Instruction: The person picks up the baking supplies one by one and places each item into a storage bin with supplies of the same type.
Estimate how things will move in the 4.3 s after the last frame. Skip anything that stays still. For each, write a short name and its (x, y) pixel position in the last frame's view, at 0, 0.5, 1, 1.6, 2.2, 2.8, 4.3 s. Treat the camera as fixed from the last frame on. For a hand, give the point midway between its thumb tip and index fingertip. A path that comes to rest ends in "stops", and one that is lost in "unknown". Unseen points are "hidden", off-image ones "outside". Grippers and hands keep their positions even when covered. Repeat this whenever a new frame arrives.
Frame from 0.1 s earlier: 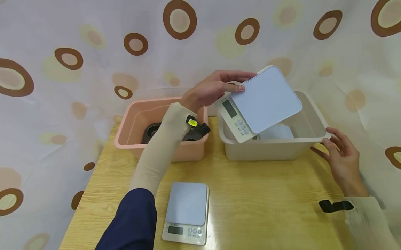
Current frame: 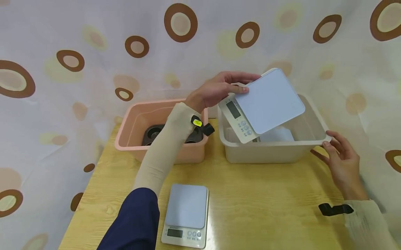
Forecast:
white digital kitchen scale with pale blue top: (262, 106) (269, 109) (274, 121) (274, 130) (265, 132) stops
left hand: (256, 86) (265, 90) (275, 104) (278, 116) (287, 122) (287, 120) (255, 117)

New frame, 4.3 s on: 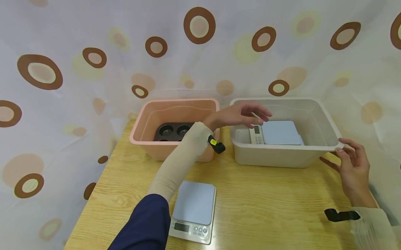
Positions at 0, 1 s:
left hand: (268, 120) (242, 139)

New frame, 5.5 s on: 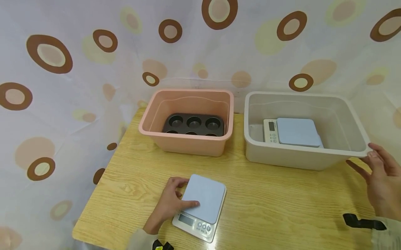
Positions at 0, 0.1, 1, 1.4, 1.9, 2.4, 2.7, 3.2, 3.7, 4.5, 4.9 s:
white digital kitchen scale with pale blue top: (200, 207) (200, 208) (199, 214) (201, 214) (206, 203) (215, 196) (223, 196) (242, 196) (262, 181) (280, 144) (290, 127)
left hand: (199, 188) (199, 190) (199, 188) (200, 187) (204, 177) (212, 170) (221, 169) (239, 167) (257, 152) (274, 117) (285, 101)

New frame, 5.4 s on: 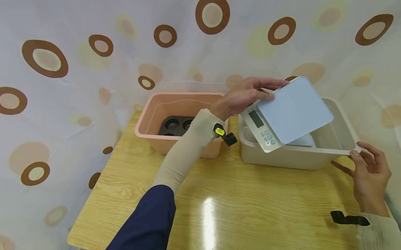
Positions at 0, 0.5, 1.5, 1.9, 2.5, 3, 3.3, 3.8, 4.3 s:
white digital kitchen scale with pale blue top: (286, 114) (293, 106) (302, 132) (299, 137) stops
left hand: (282, 92) (289, 85) (310, 115) (306, 118) (303, 117) (297, 113) (293, 112) (282, 113) (264, 123)

